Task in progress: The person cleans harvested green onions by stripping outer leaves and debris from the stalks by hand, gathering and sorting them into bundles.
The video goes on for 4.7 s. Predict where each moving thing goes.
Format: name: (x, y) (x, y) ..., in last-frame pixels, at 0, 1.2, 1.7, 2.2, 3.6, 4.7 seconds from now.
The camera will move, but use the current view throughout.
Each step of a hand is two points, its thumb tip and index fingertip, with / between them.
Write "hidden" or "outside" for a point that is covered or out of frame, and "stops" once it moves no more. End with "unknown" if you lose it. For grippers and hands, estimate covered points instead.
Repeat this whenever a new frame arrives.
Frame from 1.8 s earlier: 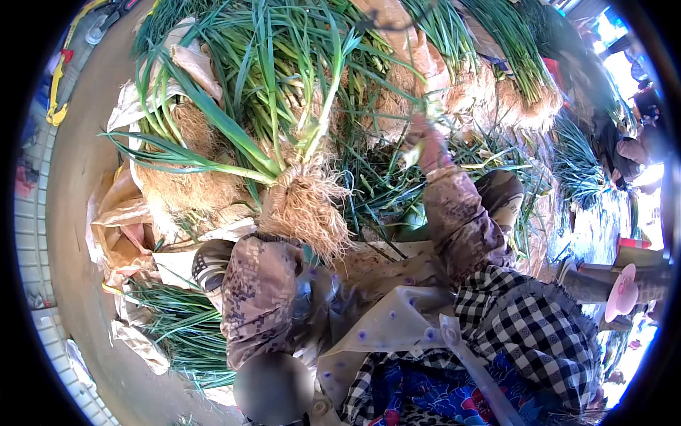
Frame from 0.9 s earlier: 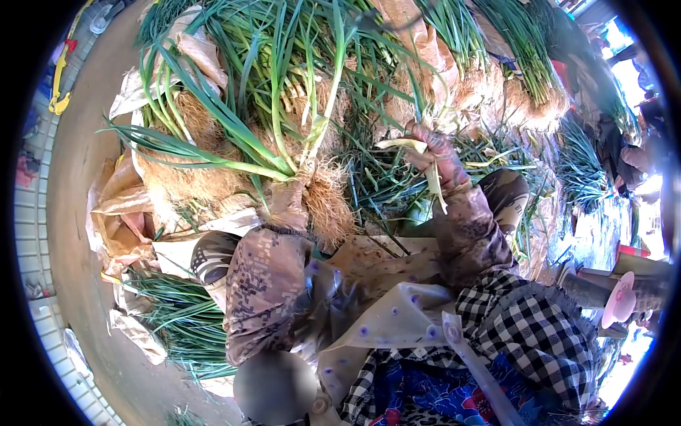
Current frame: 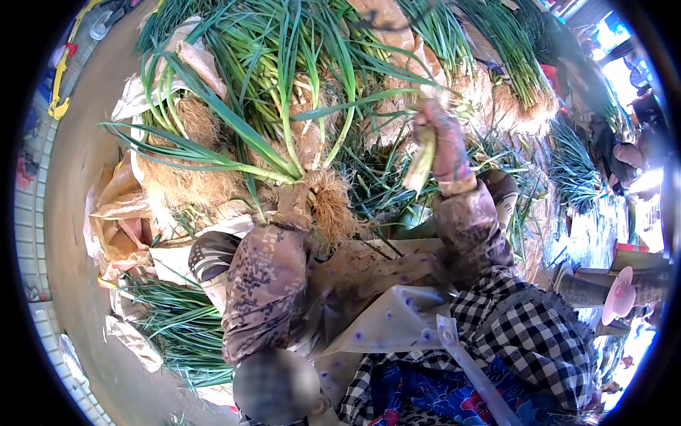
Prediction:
bunch of green onions: (292, 154) (294, 149) (300, 149) (286, 148) (207, 153) (270, 159)
clump of untrimmed green onions: hidden hidden hidden hidden (327, 37) (352, 69)
handful of onion leaves and skins: (426, 138) (528, 206) hidden hidden hidden hidden
left hand: (318, 175)/(323, 178) (310, 168)/(310, 173) (319, 173)/(322, 170) (314, 172)/(318, 165) (224, 148)/(219, 126) (294, 189)/(293, 182)
right hand: (423, 106)/(411, 115) (547, 192)/(549, 199) (422, 112)/(417, 110) (287, 138)/(303, 140) (394, 21)/(400, 18) (317, 187)/(310, 172)

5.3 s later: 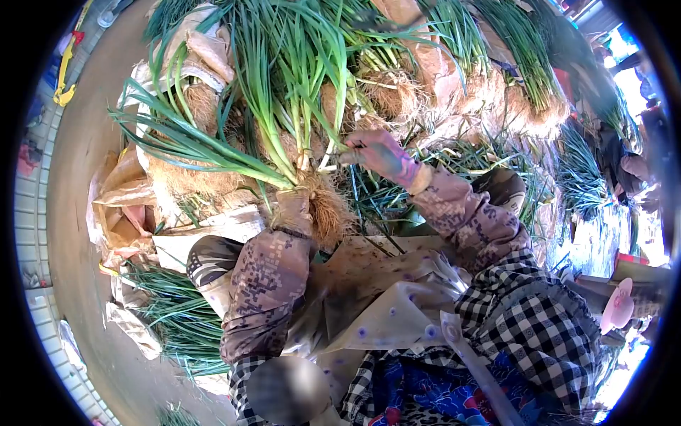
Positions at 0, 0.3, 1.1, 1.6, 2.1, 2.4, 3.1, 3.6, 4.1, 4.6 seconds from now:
bunch of green onions: (283, 155) (283, 152) (275, 168) (276, 163) (281, 166) (286, 170) (292, 171) hidden hidden hidden
handful of long onion leaves: hidden hidden (329, 76) (372, 175) (354, 96) (340, 103) (310, 71) (346, 81) (328, 85) (343, 117)
left hand: (310, 174)/(307, 175) (307, 172)/(305, 172) (298, 190)/(293, 182) (295, 189)/(303, 184) (297, 197)/(306, 190) (302, 196)/(309, 189) (329, 196)/(329, 187) unknown
right hand: (347, 150)/(343, 145) (362, 226)/(357, 227) (321, 94)/(323, 102) (367, 219)/(364, 221) (336, 100)/(334, 107) (322, 126)/(309, 134) (305, 112)/(309, 107) (333, 101)/(323, 102) (307, 115)/(304, 112) (329, 158)/(327, 162)

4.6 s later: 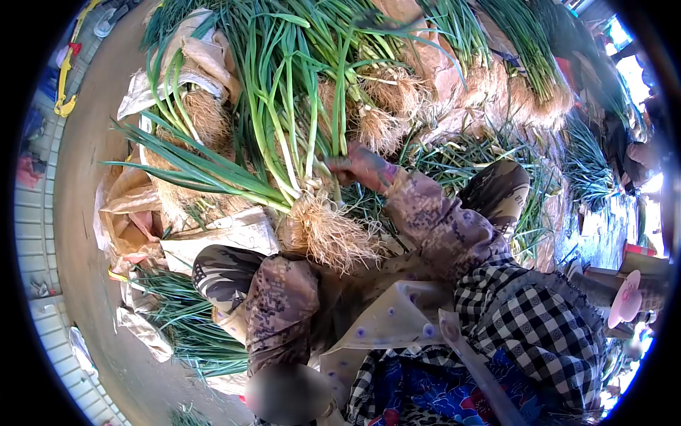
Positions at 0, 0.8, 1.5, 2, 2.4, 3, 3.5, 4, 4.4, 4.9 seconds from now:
bunch of green onions: hidden (304, 159) (306, 169) (308, 177) (324, 170) (310, 177) (265, 174) (283, 165) (296, 170) (298, 169)
handful of long onion leaves: (342, 117) (505, 112) hidden hidden hidden hidden hidden hidden hidden hidden
right hand: (329, 159)/(328, 163) (532, 157)/(534, 152) (314, 107)/(303, 93) (415, 93)/(420, 98) (470, 151)/(468, 134) (384, 244)/(384, 251) (400, 158)/(399, 138) (341, 175)/(349, 176) (335, 139)/(342, 129) (355, 149)/(352, 153)

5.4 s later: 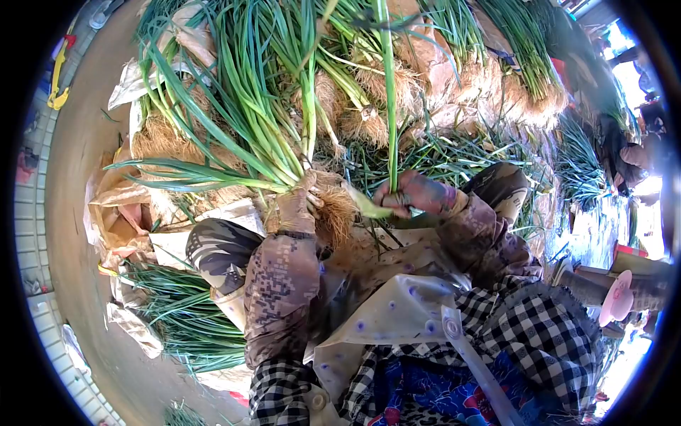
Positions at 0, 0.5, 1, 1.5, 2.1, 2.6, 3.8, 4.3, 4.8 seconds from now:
bunch of green onions: (279, 158) (295, 158) (289, 162) (283, 160) (292, 155) (277, 165) (293, 158) (303, 161) (311, 158)
onion leaves with pale sheaths: (392, 133) (323, 69) (327, 78) (438, 133) hidden hidden hidden hidden hidden
left hand: (317, 179)/(315, 179) (328, 181)/(324, 179) (324, 182)/(321, 179) (316, 181)/(313, 177) (321, 180)/(313, 169) (305, 184)/(302, 177) (321, 184)/(316, 176) (345, 189)/(350, 190) (349, 184)/(356, 188)
right hand: (388, 189)/(378, 195) (304, 114)/(313, 101) (314, 107)/(329, 111) (452, 144)/(447, 144) (347, 159)/(335, 149) (330, 157)/(334, 160) (331, 157)/(325, 142) (335, 125)/(341, 118) (352, 131)/(347, 135)

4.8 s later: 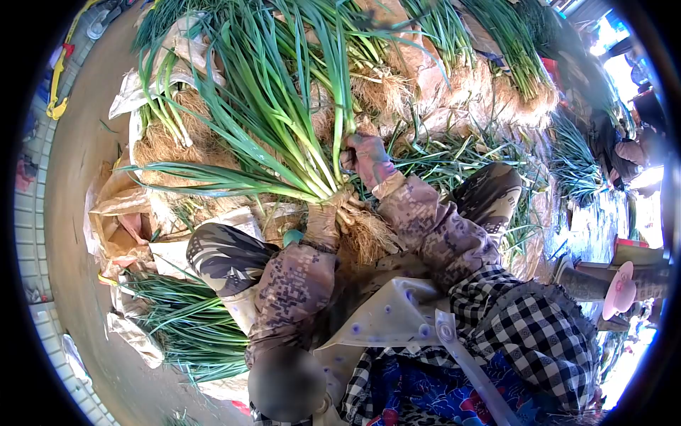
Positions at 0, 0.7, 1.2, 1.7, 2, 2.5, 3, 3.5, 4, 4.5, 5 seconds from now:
bunch of green onions: (306, 165) (282, 160) (244, 139) (252, 161) (275, 164) (283, 162) (272, 166) (269, 161) (279, 163) (275, 167) (284, 167)
long green onion leaf: (349, 96) (495, 129) hidden hidden hidden hidden hidden hidden hidden hidden hidden
a few green onion stalks: (339, 91) (339, 91) (339, 91) (310, 100) (304, 144) hidden hidden hidden hidden hidden hidden
long green onion leaf: hidden hidden hidden hidden hidden hidden (307, 128) (409, 120) (389, 143) stops
left hand: (344, 189)/(351, 192) (311, 184)/(320, 172) (266, 149)/(273, 152) (283, 175)/(292, 169) (285, 188)/(301, 182) (304, 187)/(307, 185) (278, 201)/(290, 184) (289, 179)/(295, 177) (304, 186)/(311, 186) (301, 188)/(309, 177) (312, 191)/(321, 193)
right hand: (346, 138)/(341, 142) (566, 134)/(561, 132) (433, 122)/(428, 117) (326, 154)/(326, 156) (321, 194)/(319, 191) (296, 91)/(306, 77) (323, 153)/(318, 155) (458, 154)/(458, 147) (322, 187)/(321, 172) (325, 269)/(329, 271) (478, 100)/(466, 109)

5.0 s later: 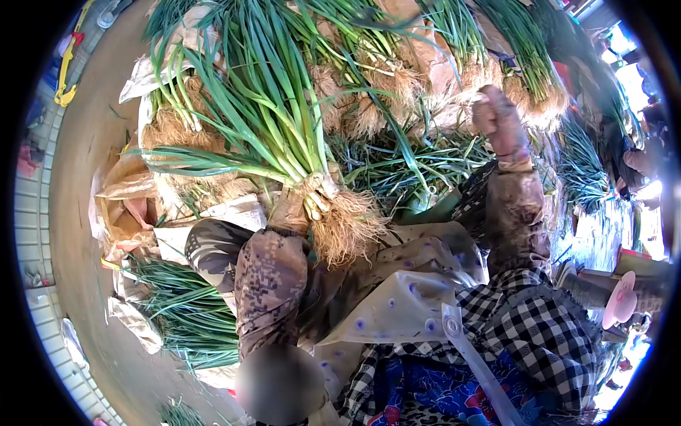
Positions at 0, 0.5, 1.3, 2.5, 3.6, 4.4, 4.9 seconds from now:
bunch of green onions: (289, 151) (300, 155) (320, 136) (317, 160) (268, 135) (288, 140) (303, 133)
broad green onion leaf: hidden (307, 97) (373, 149) hidden hidden hidden hidden
left hand: (316, 176)/(326, 179) (331, 183)/(332, 181) (346, 157)/(353, 154) (363, 201)/(366, 181) (295, 182)/(309, 176) (325, 165)/(332, 150) (337, 161)/(345, 150)
right hand: (487, 92)/(475, 101) (306, 116)/(314, 117) (406, 195)/(401, 192) (293, 72)/(293, 66) (525, 126)/(529, 127) (282, 111)/(289, 108) (337, 87)/(326, 89)

